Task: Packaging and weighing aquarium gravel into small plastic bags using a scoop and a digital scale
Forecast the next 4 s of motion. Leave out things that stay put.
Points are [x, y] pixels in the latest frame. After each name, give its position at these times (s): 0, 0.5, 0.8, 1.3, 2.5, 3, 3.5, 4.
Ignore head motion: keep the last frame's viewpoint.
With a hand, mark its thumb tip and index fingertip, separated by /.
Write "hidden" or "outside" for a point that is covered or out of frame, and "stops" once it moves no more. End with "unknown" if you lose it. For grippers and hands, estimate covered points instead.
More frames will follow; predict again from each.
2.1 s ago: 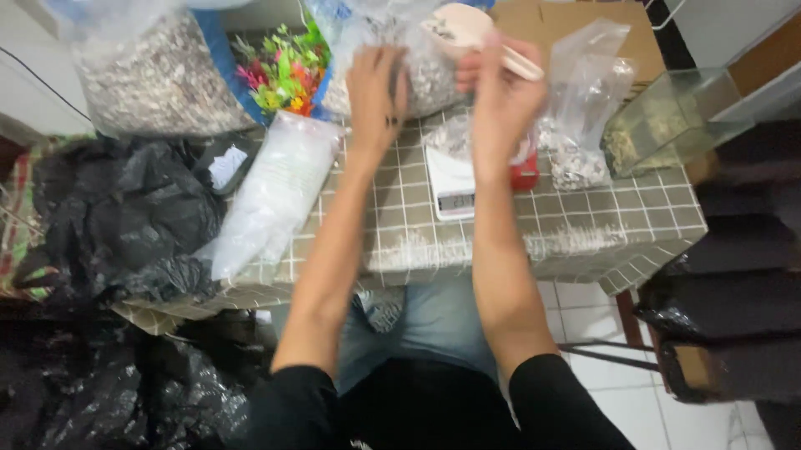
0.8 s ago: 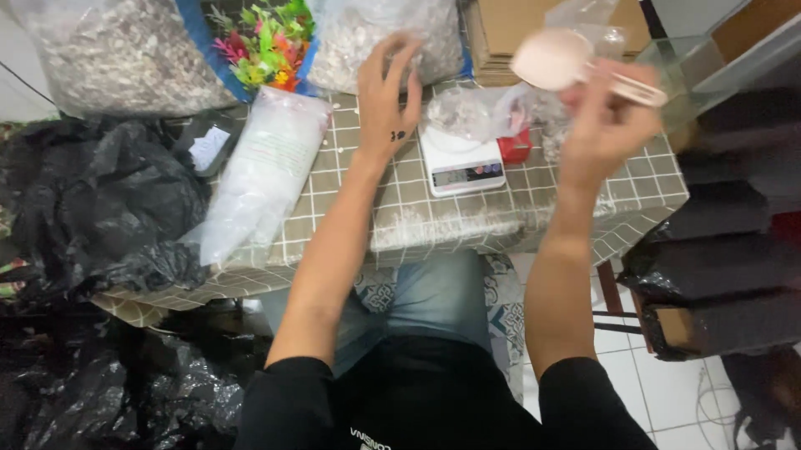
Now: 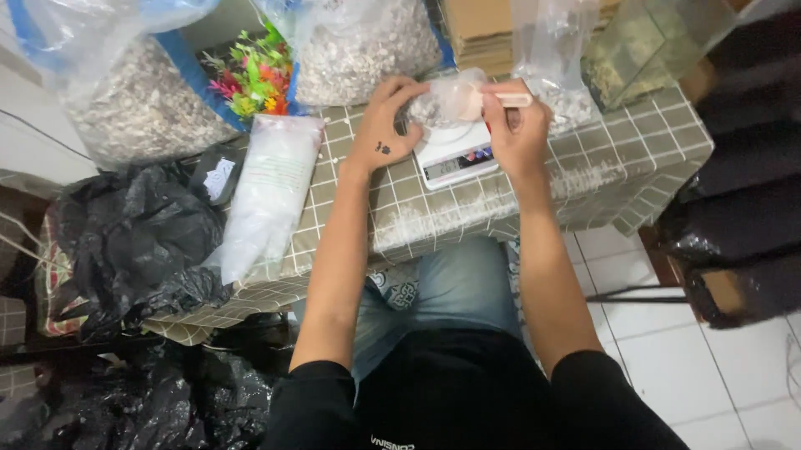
pale pink plastic scoop: [478, 100] [469, 107] [471, 97] [501, 91] hidden [483, 31] [518, 97] [458, 115]
left hand: [418, 122]/[429, 88] [418, 113]/[423, 85] [420, 112]/[418, 101] [412, 109]/[410, 100] [364, 59]/[353, 39] [371, 72]/[358, 47] [407, 119]/[423, 79] [421, 127]/[431, 79]
right hand: [487, 93]/[482, 93] [483, 100]/[476, 103] [491, 84]/[482, 89] [527, 86]/[523, 89] [348, 4]/[349, 3] [508, 28]/[506, 21] [540, 92]/[539, 89] [459, 105]/[458, 113]

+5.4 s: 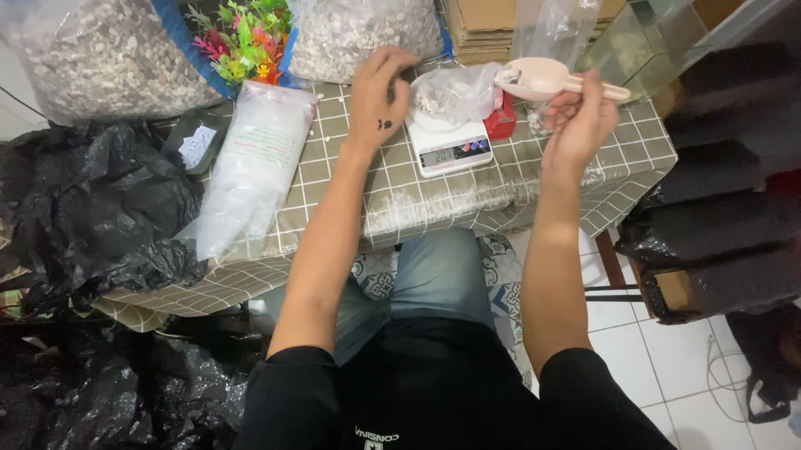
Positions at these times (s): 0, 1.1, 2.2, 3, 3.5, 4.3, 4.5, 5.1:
pale pink plastic scoop: [552, 81] hidden [485, 90] [481, 90] [534, 89] [555, 56] [502, 11] outside
small clear bag of gravel: [454, 94] [454, 94] [460, 89] [461, 87] [461, 85] [449, 73] stops
left hand: [397, 81]/[417, 63] [365, 57]/[368, 29] [414, 85]/[431, 74] [439, 107]/[434, 76] [424, 79]/[426, 67] [383, 54]/[388, 24] [374, 44]/[366, 1] [380, 47]/[377, 13]

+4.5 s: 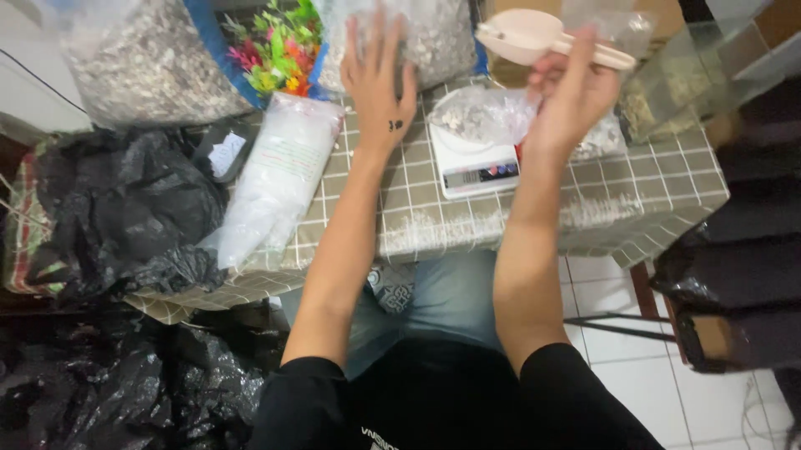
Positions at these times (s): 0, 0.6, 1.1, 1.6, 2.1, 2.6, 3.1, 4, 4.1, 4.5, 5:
pale pink plastic scoop: [543, 39] [477, 9] [633, 109] [519, 120] [493, 125] [526, 119] [587, 125] [452, 51] [449, 31] outside outside
left hand: [406, 63]/[400, 21] [412, 66]/[412, 32] [444, 117]/[474, 87] [445, 132]/[469, 97] [457, 124]/[464, 102] [454, 116]/[458, 114] [431, 87]/[442, 89] [378, 59]/[378, 40] [380, 58]/[379, 36] [397, 60]/[405, 22] [403, 61]/[392, 9]
right hand: [583, 32]/[558, 44] [468, 13]/outside [662, 107]/[655, 108] [538, 114]/[528, 122] [494, 125]/[488, 127] [558, 117]/[536, 129] [628, 127]/[605, 131] [487, 51]/[467, 52] [481, 30]/[460, 33] outside outside

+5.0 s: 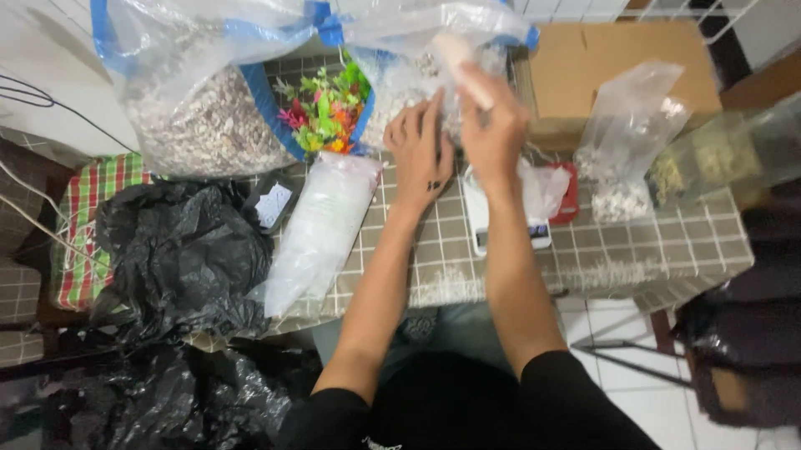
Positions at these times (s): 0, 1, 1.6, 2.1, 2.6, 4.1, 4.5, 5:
pale pink plastic scoop: [463, 66] [580, 200] [537, 190] [532, 178] [566, 174] [565, 92] [534, 79] [629, 173]
left hand: [444, 137]/[437, 94] [477, 174]/[493, 160] [485, 179]/[496, 169] [489, 176]/[491, 173] [503, 193]/[502, 176] [439, 154]/[455, 146] [438, 153]/[455, 145] [466, 166]/[483, 155]
right hand: [462, 87]/[460, 71] [605, 196]/[592, 201] [547, 186]/[537, 186] [563, 166]/[544, 180] [606, 170]/[586, 177] [604, 100]/[592, 98] [545, 98]/[547, 78] [679, 165]/[657, 165]

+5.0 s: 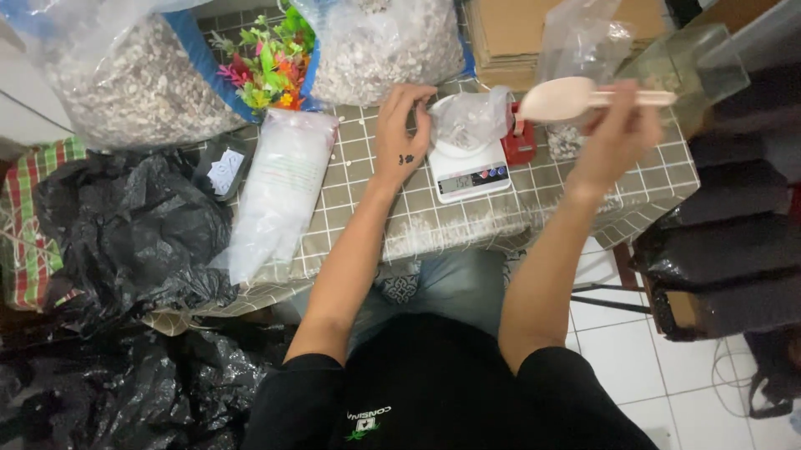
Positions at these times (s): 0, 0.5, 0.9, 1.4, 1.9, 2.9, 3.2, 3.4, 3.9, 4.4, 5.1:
pale pink plastic scoop: [579, 99] [503, 118] [498, 119] [502, 120] [543, 115] [573, 115] [573, 113] [567, 114] [540, 119] [564, 116] [571, 109]
left hand: [421, 105]/[437, 92] [441, 122]/[452, 106] [445, 133]/[455, 106] [453, 128]/[447, 116] [448, 129]/[452, 94] [416, 92]/[423, 81] stops
right hand: [625, 83]/[606, 87] [525, 116]/[512, 115] [519, 112]/[504, 116] [540, 104]/[517, 116] [584, 115]/[558, 117] [626, 120]/[594, 115] [628, 119]/[595, 113] [621, 118]/[591, 116] [580, 127]/[558, 122] [613, 127]/[585, 121] [618, 120]/[590, 112]

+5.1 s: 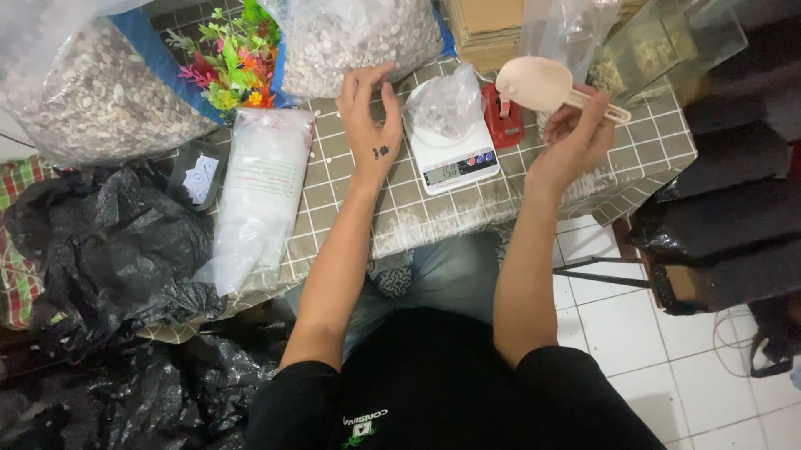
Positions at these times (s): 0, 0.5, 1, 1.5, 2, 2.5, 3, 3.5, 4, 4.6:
pale pink plastic scoop: [552, 89] outside [515, 22] [414, 84] outside outside outside hidden hidden hidden
small clear bag of gravel: [447, 105] [447, 105] [447, 105] [447, 105] [447, 105] [447, 105] [447, 105] [440, 113] [327, 63] [338, 84]
left hand: [382, 82]/[393, 67] [363, 82]/[375, 68] [358, 75]/[369, 62] [399, 96]/[398, 66] [387, 94]/[354, 33] [374, 84]/[376, 58] [394, 93]/[390, 58] [449, 131]/[436, 65] [323, 87]/[298, 56] [337, 85]/[315, 48]
right hand: [602, 98]/[573, 90] outside [550, 42]/[538, 26] [428, 65]/[427, 44] [338, 21]/outside outside outside [431, 98]/[429, 86] [359, 37]/[349, 34] [361, 64]/[353, 71]

